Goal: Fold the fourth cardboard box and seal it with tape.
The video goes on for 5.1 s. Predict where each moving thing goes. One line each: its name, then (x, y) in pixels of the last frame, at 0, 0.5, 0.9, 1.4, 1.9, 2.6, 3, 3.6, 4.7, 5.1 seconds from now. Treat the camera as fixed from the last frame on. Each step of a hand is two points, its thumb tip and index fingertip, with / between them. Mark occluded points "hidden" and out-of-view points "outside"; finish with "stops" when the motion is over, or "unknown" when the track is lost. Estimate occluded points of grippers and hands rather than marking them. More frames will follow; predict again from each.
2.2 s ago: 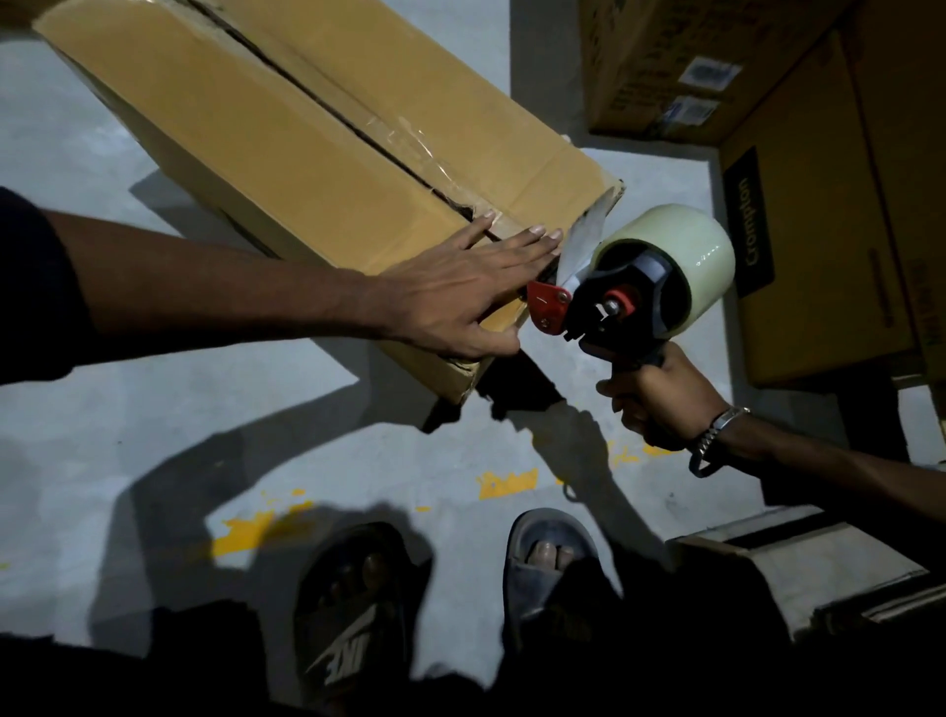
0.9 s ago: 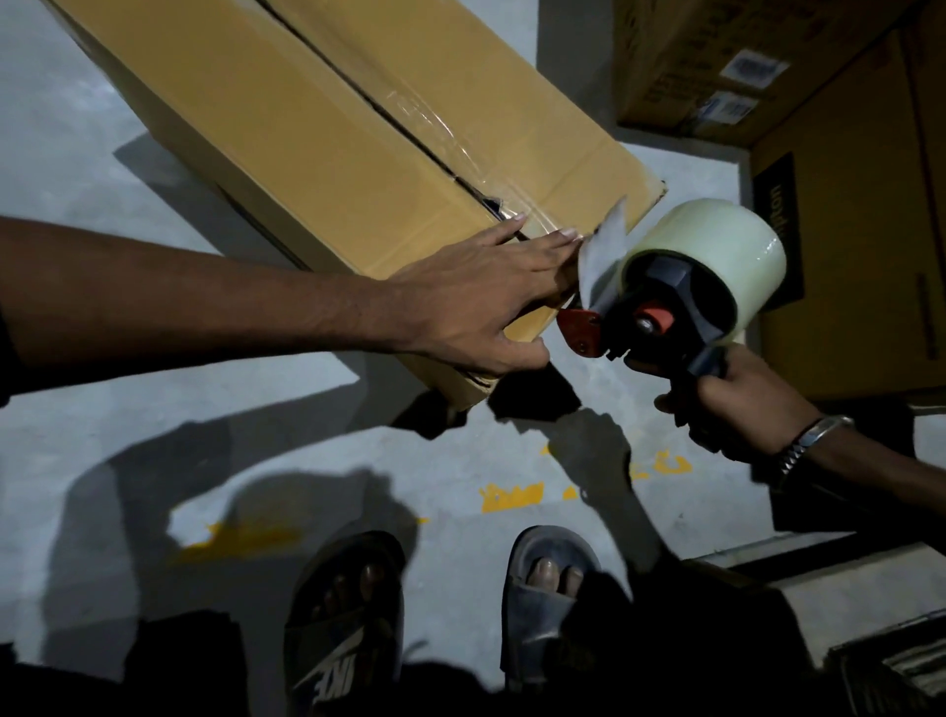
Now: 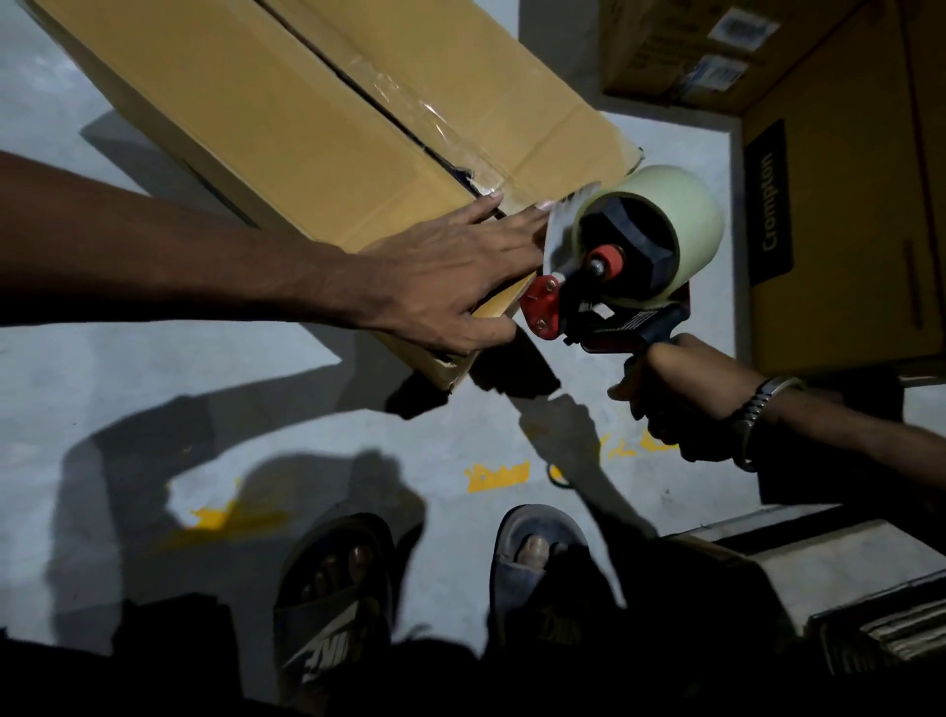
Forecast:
long taped cardboard box: (354, 124) (364, 125) (376, 138) (361, 125) (316, 94) (294, 99) (296, 97) (329, 139) (223, 161) (253, 189)
red tape dispenser with tape roll: (624, 269) (620, 275) (609, 278) (620, 305) (719, 181) outside outside (653, 52) outside (480, 23)
right hand: (619, 392)/(635, 401) (609, 392)/(639, 404) (629, 355)/(648, 352) (641, 365)/(674, 379) (728, 264)/(746, 269) (576, 62)/(595, 99) (543, 109)/(545, 119) (575, 177)/(576, 202) (507, 119)/(528, 113) (518, 145)/(538, 144)

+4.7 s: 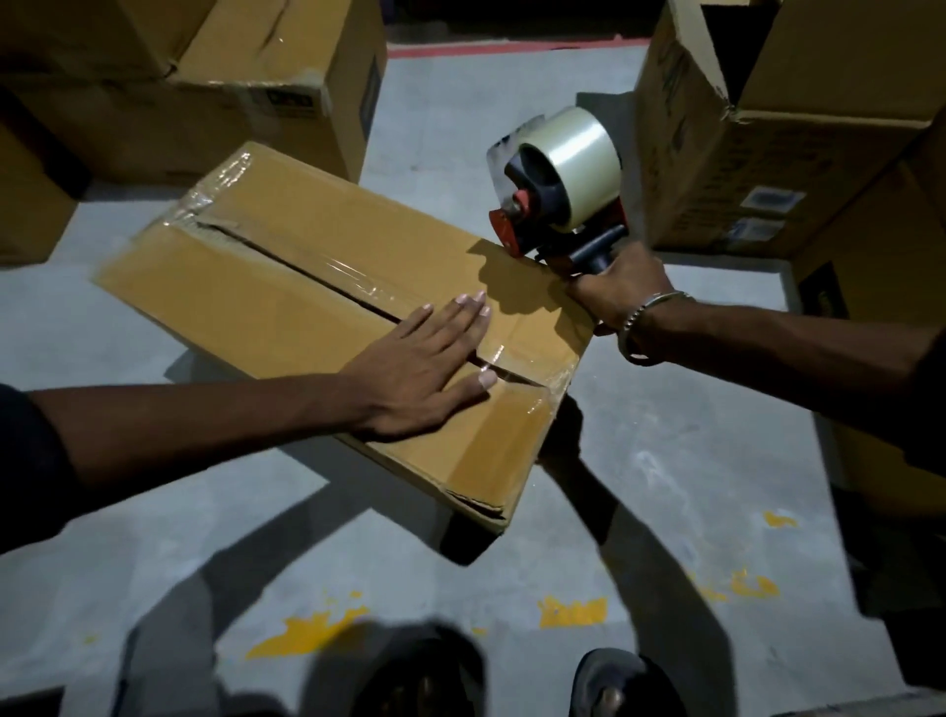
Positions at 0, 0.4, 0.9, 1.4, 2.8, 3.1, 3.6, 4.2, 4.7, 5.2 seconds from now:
long taped cardboard box: (355, 325) (366, 338) (373, 344) (402, 338) (431, 340) stops
red tape dispenser with tape roll: (554, 189) (542, 227) (526, 251) (531, 198) (726, 176) (713, 180) (724, 169) (744, 155) (725, 178) (705, 176)
left hand: (484, 372)/(480, 302) (348, 258)/(315, 207) (227, 180)/(176, 161) (172, 262)/(151, 291) (606, 206)/(606, 214) (578, 220)/(581, 226) (620, 211)/(607, 276) (622, 213)/(628, 270) (601, 205)/(610, 213) (615, 164)/(605, 169)
right hand: (565, 286)/(581, 279) (574, 304)/(590, 303) (571, 306)/(589, 308) (588, 218)/(600, 200) (677, 273)/(659, 272) (669, 280)/(650, 273) (672, 267)/(655, 264) (688, 243)/(673, 257) (684, 263)/(682, 284) (662, 265)/(668, 296)

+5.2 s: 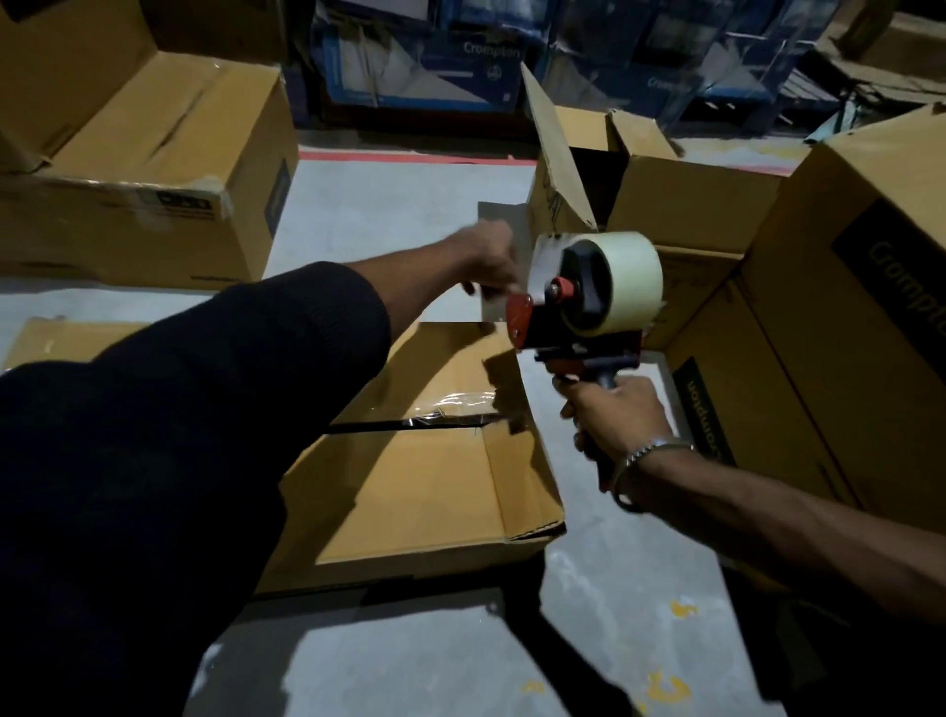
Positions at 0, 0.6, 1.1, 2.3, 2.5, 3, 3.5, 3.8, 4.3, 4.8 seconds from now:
red tape dispenser with tape roll: (584, 310) (596, 369) (590, 369) (585, 409) (606, 422) (642, 529) (645, 558) (650, 568) (625, 599) (638, 590)
left hand: (511, 285)/(503, 287) (516, 309)/(512, 308) (511, 319)/(510, 320) (521, 321)/(511, 329) (522, 322)/(510, 327) (523, 323)/(507, 328) (537, 386)/(515, 384) (558, 460)/(539, 452) (567, 499)/(545, 475) (568, 501)/(550, 473)
right hand: (556, 386)/(564, 414) (563, 435)/(579, 457) (564, 446)/(575, 458) (586, 511)/(594, 513) (597, 540)/(623, 554) (652, 663)/(638, 649) (633, 682)/(643, 698) (625, 686)/(645, 711) (580, 686)/outside (590, 706)/outside

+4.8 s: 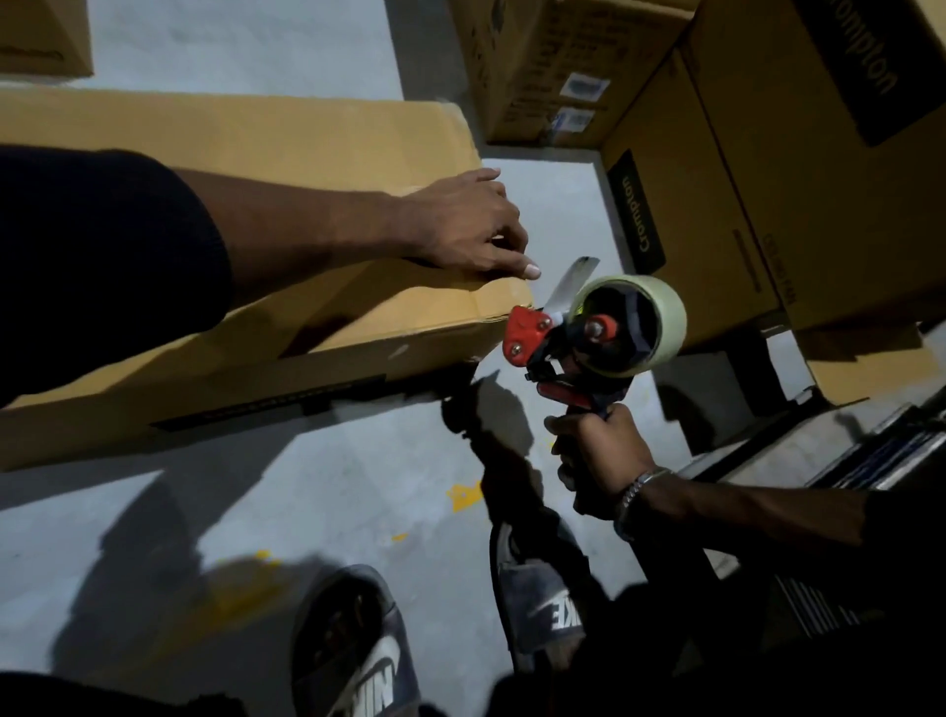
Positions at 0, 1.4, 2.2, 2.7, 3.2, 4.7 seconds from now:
long taped cardboard box: (259, 288) (259, 288) (259, 288) (259, 288) (259, 288) (188, 259)
red tape dispenser with tape roll: (594, 340) (580, 334) (606, 286) (621, 255) (582, 245) (624, 295)
left hand: (535, 271)/(509, 260) (534, 270)/(504, 263) (538, 271)/(511, 272) (528, 336)/(517, 327) (531, 356)/(560, 303) (361, 256)/(335, 201)
right hand: (557, 429)/(561, 439) (573, 417)/(576, 423) (615, 342)/(629, 343) (609, 319)/(627, 325) (576, 304)/(596, 297) (443, 162)/(452, 124)

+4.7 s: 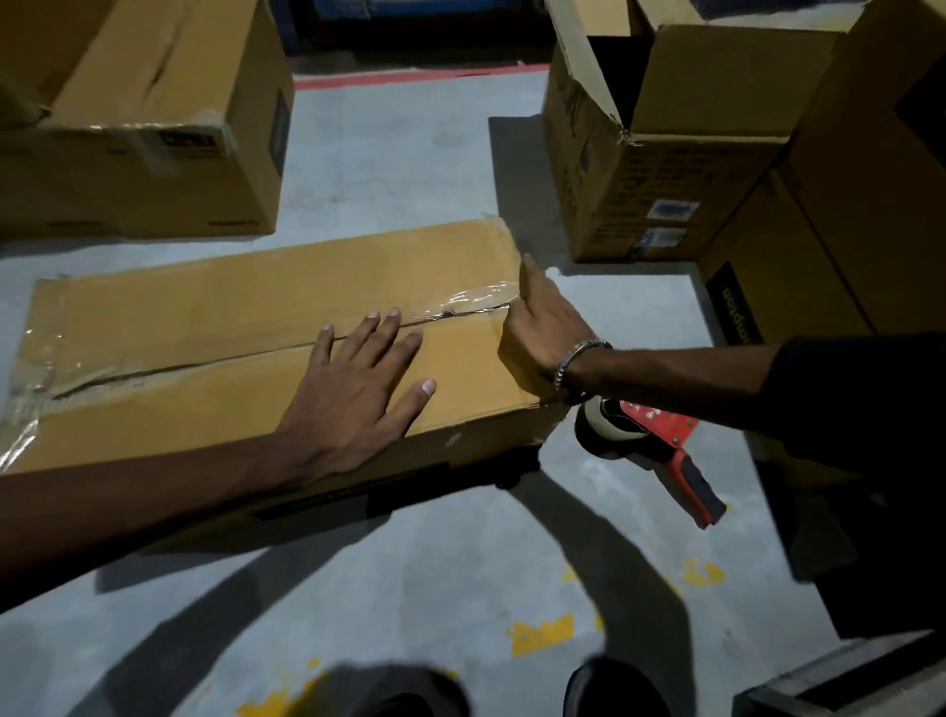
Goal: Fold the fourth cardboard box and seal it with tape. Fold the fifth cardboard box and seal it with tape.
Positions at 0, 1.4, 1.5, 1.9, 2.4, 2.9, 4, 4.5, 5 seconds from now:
long taped cardboard box: (296, 377) (325, 376) (325, 378) (327, 371) (358, 377) (333, 338) (141, 10) outside outside
left hand: (426, 382)/(414, 330) (210, 392)/(184, 339) (148, 396)/(92, 360) (134, 436)/(43, 484) (169, 389)/(101, 370) (151, 354)/(137, 403) outside (7, 10)/outside (394, 158)/(385, 112)
right hand: (513, 293)/(525, 259) (453, 288)/(492, 227) (464, 301)/(512, 258) (454, 259)/(487, 238) (395, 369)/(478, 348) (350, 345)/(406, 310) (102, 39)/outside outside (391, 104)/(405, 49)

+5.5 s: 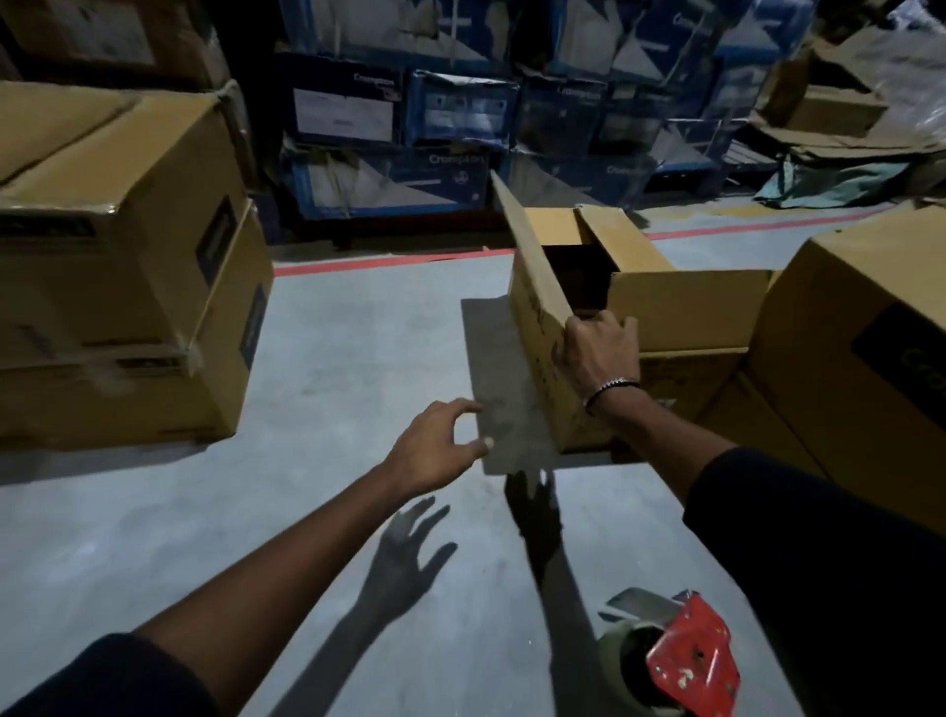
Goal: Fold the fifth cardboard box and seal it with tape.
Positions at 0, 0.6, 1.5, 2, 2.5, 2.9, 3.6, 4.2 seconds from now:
cardboard box with barcode labels: (628, 318) (517, 463) (322, 715) outside outside (358, 655) (362, 666) (360, 656)
left hand: (487, 431)/(476, 407) (371, 393)/(361, 401) outside (44, 687)/(27, 560) outside outside/(68, 614) outside/(308, 606) outside/(269, 592)
right hand: (566, 345)/(570, 341) (402, 635)/(416, 625) outside/(341, 678) (459, 623)/(517, 608) (558, 504)/(600, 530) (486, 484)/(513, 444) (421, 367)/(443, 350) (405, 571)/(428, 507)

